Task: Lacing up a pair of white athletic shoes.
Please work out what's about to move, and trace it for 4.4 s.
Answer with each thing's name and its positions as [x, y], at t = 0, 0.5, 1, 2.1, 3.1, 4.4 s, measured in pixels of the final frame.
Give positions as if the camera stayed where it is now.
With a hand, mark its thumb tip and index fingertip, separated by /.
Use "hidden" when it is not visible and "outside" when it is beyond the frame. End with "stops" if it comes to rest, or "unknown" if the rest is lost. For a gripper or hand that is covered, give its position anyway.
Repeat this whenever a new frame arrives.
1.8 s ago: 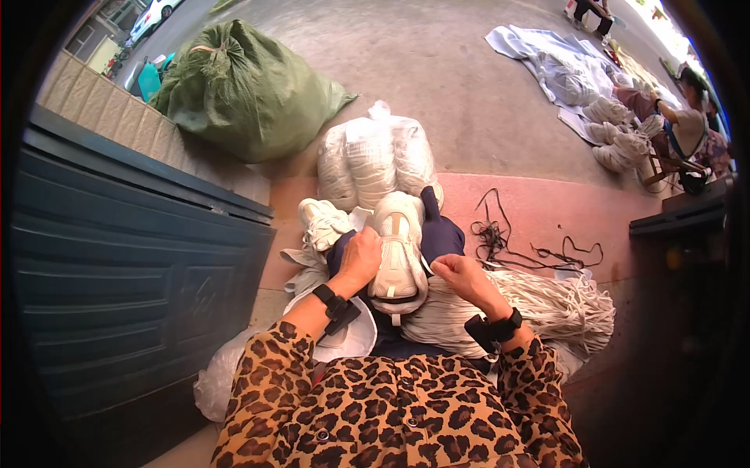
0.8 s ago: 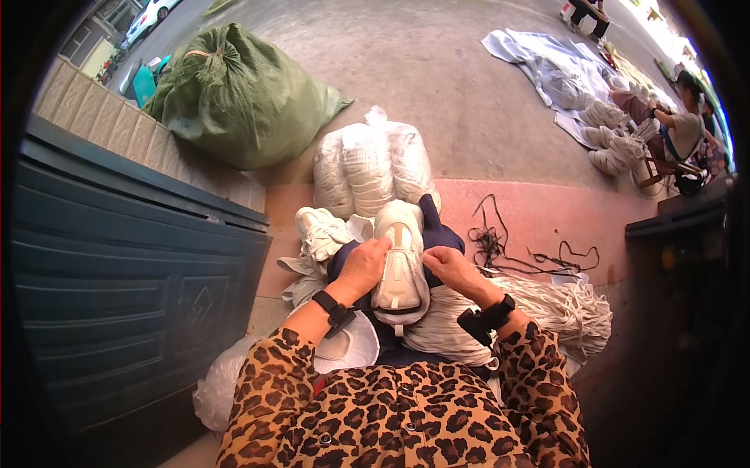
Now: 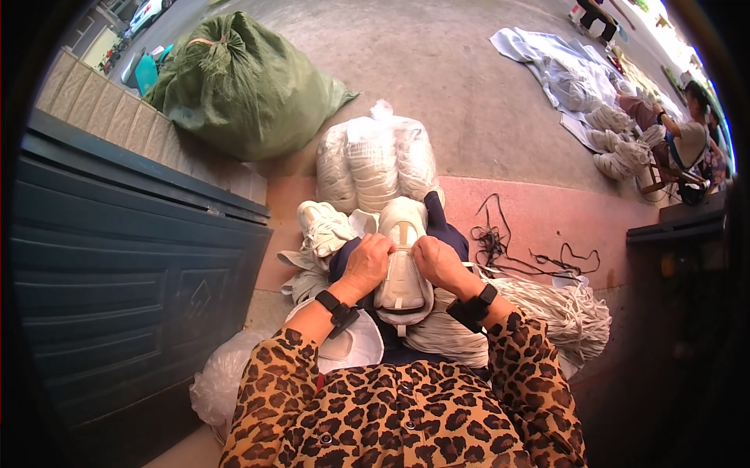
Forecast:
white flat shoelace: [403, 248] [400, 248] [399, 250] [403, 248] [411, 275] [410, 254]
left hand: [384, 251]/[390, 250] [381, 252]/[388, 250] [388, 255]/[390, 250] [385, 245]/[381, 240] [145, 221]/[147, 235] [393, 255]/[393, 260]
right hand: [416, 249]/[420, 251] [409, 250]/[412, 254] [408, 251]/[406, 248] [409, 260]/[411, 241] [524, 307]/[521, 298] [436, 272]/[435, 266]

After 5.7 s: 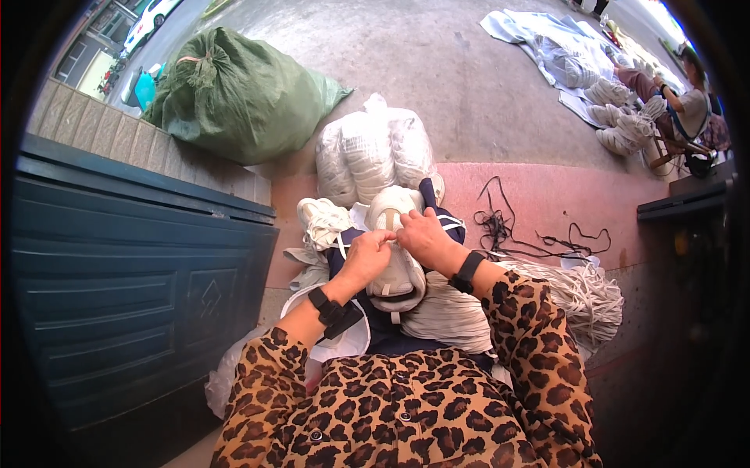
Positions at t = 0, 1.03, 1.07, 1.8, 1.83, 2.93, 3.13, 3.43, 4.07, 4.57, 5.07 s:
white flat shoelace: [395, 238] [409, 241] [410, 240] [382, 243] [381, 242] [389, 241] [389, 242] [389, 241] [399, 243] [393, 242] [392, 244]
left hand: [388, 243]/[390, 235] [405, 249]/[398, 242] [405, 248]/[398, 241] [369, 251]/[373, 249] [369, 249]/[372, 247] [385, 256]/[380, 245] [376, 253]/[378, 247] [375, 250]/[382, 244] [391, 261]/[393, 253] [425, 288]/[424, 281] [394, 262]/[392, 258]
right hand: [408, 241]/[411, 242] [417, 246]/[412, 242] [416, 247]/[411, 242] [384, 251]/[392, 247] [384, 247]/[392, 243] [393, 248]/[397, 246] [395, 250]/[401, 248] [396, 251]/[399, 251] [406, 267]/[416, 266] [417, 245]/[410, 253] [398, 256]/[390, 251]

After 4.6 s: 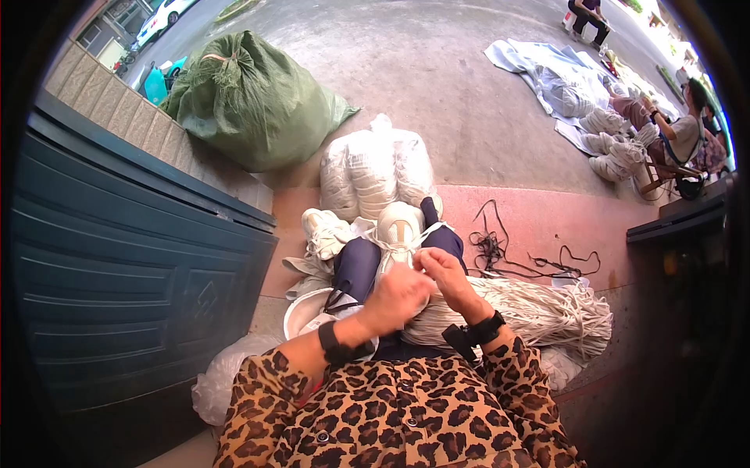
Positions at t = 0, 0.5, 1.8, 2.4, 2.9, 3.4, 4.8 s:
white flat shoelace: [402, 249] [400, 252] [410, 255] [420, 247] [434, 255] [415, 261] [402, 272]
left hand: [432, 292]/[430, 285] [402, 268]/[399, 266] [397, 246]/[400, 239] [408, 237]/[408, 232] [414, 242]/[417, 241] [410, 244]/[412, 240] [413, 244]/[404, 247]
right hand: [423, 254]/[416, 262] [405, 263]/[398, 259] unknown

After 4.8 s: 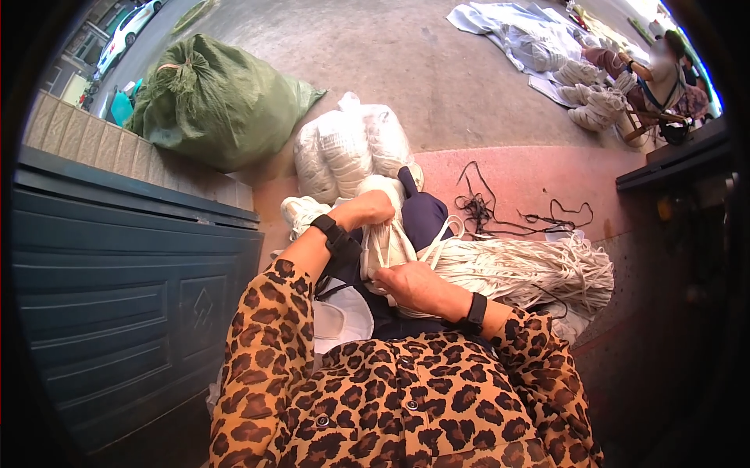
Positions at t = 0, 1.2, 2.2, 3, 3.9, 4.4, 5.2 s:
white athletic shoe: [386, 239] [386, 239] [385, 241] [381, 237] [382, 244] [385, 242] [363, 264]
white flat shoelace: [387, 246] [400, 241] [378, 241] [382, 233] [400, 236] [372, 246] [339, 258]
left hand: [394, 216]/[386, 219] [373, 222]/[373, 220] [403, 303]/[410, 288] [408, 281]/[421, 264] [400, 205]/[408, 186] [369, 203]/[374, 200] [174, 165]/[177, 181]
right hand: [387, 289]/[384, 281] [425, 274]/[426, 270] [462, 172]/[462, 181] [437, 133]/[439, 141] [616, 52]/[595, 45] unknown

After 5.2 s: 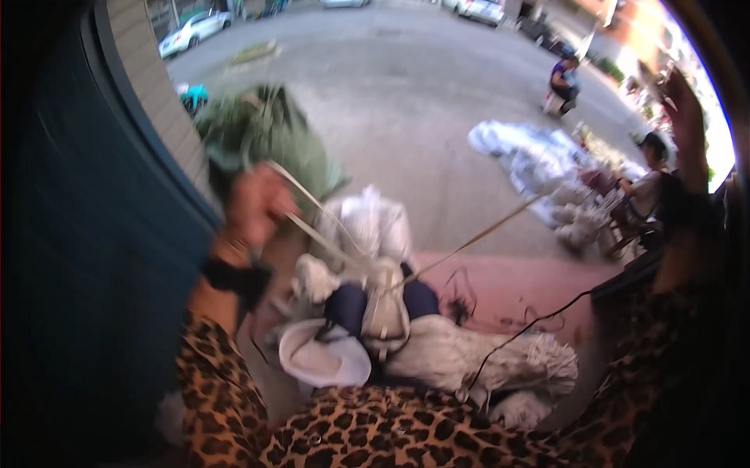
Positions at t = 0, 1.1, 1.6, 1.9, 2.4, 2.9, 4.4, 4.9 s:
white flat shoelace: [389, 285] [386, 297] [384, 297] [384, 297] [386, 296] [386, 299] [397, 302] [386, 298]
left hand: [265, 185]/[262, 198] [364, 300]/[367, 306] [364, 302]/[362, 305] [366, 296]/[362, 296] [371, 298]/[366, 295] [372, 305]/[371, 300] [388, 281]/[386, 280] [366, 298]/[367, 292]
right hand: [674, 100]/[671, 80] [407, 305]/[407, 304] [400, 301]/[401, 302] [401, 300]/[404, 299] [399, 302]/[404, 302] [402, 310]/[403, 309] unknown

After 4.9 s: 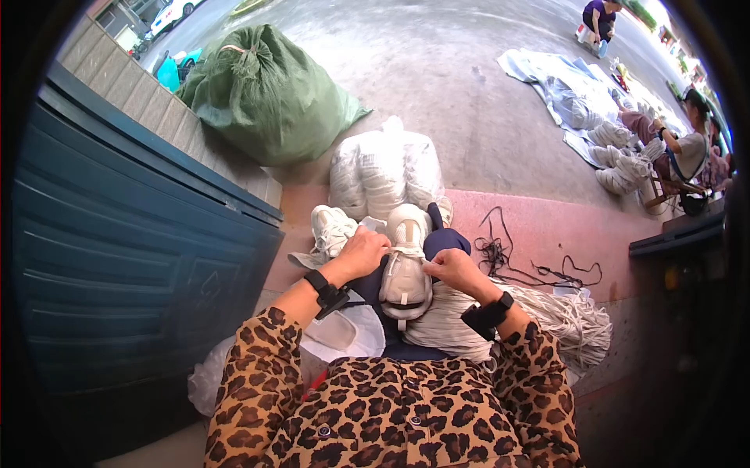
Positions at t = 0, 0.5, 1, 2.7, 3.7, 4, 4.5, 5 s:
left hand: [384, 252]/[387, 245] [393, 249]/[392, 246] [387, 244]/[389, 241] [253, 147]/[245, 160] [382, 263]/[379, 271] [379, 263]/[376, 271] [385, 258]/[381, 260] [390, 256]/[383, 259]
right hand: [424, 270]/[436, 272] [421, 273]/[427, 270] [404, 263]/[407, 262] [705, 292]/[706, 287] [432, 259]/[432, 258] [432, 263]/[429, 257] [428, 263]/[428, 259] [427, 262]/[432, 264]

